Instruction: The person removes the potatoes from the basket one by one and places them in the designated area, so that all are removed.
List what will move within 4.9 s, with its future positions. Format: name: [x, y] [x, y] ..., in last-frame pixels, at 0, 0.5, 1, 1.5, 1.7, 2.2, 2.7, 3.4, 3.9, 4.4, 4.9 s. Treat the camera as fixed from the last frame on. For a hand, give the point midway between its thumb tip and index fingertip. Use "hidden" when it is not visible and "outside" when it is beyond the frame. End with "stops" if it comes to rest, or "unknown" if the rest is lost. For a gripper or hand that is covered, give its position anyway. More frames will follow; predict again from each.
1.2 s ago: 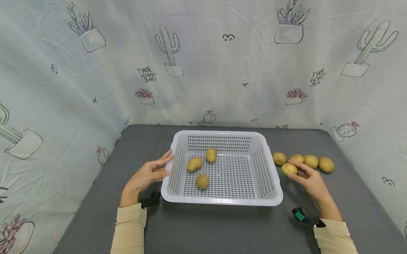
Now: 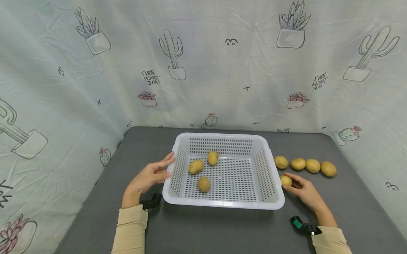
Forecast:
right hand: [284, 181] [288, 179] [295, 172] [293, 156] [283, 150] [243, 141] [220, 144] [211, 154] [208, 157] [208, 158] [207, 161]

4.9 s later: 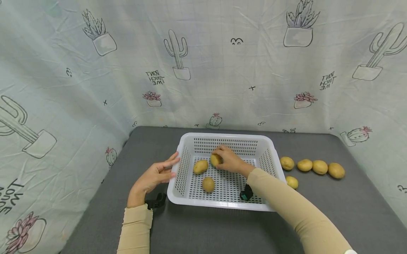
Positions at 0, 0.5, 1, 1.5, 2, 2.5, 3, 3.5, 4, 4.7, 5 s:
oval yellow potato: [216, 159] [216, 160] [216, 150] [223, 137] [231, 137] [255, 144] [302, 161] [312, 176] [308, 182] [306, 184] [305, 184]
right hand: [212, 161] [211, 161] [212, 151] [219, 138] [228, 137] [255, 145] [303, 161] [313, 175] [307, 180] stops

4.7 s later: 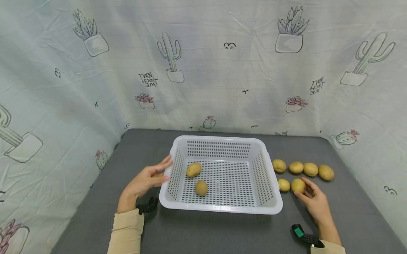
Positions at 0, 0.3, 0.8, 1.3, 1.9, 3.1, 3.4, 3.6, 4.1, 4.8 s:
right hand: [299, 186] [299, 185] [302, 185] [305, 183] [307, 182] [249, 140] [222, 141] [207, 150] [198, 175] [198, 189]

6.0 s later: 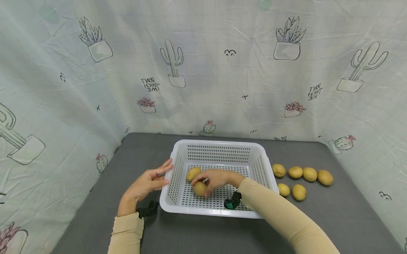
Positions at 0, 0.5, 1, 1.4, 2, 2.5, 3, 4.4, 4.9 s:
round brownish potato: [200, 188] [201, 175] [206, 163] [214, 153] [232, 148] [265, 150] [304, 167] [314, 191] [313, 192]
right hand: [196, 193] [196, 178] [201, 165] [209, 156] [228, 149] [264, 150] [303, 167] [313, 189] [314, 190]

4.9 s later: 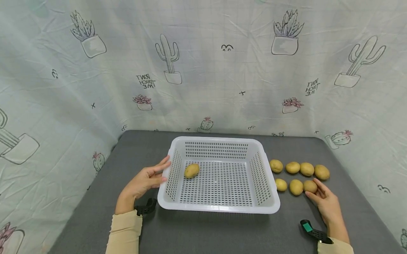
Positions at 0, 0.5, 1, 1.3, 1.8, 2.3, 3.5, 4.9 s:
long yellow potato: [191, 171] [191, 171] [191, 171] [191, 171] [191, 171] [191, 171] [191, 170] [197, 148]
right hand: [311, 185] [314, 179] [293, 171] [271, 156] [215, 142] [189, 152] [188, 172] [194, 149]

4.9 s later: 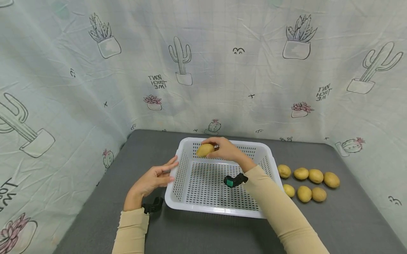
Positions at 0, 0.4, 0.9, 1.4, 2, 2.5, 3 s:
long yellow potato: [205, 150] [212, 141] [241, 143] [303, 153] [334, 185] [338, 192] [337, 195]
right hand: [202, 151] [209, 142] [239, 143] [304, 154] [336, 184] [340, 191] [341, 196]

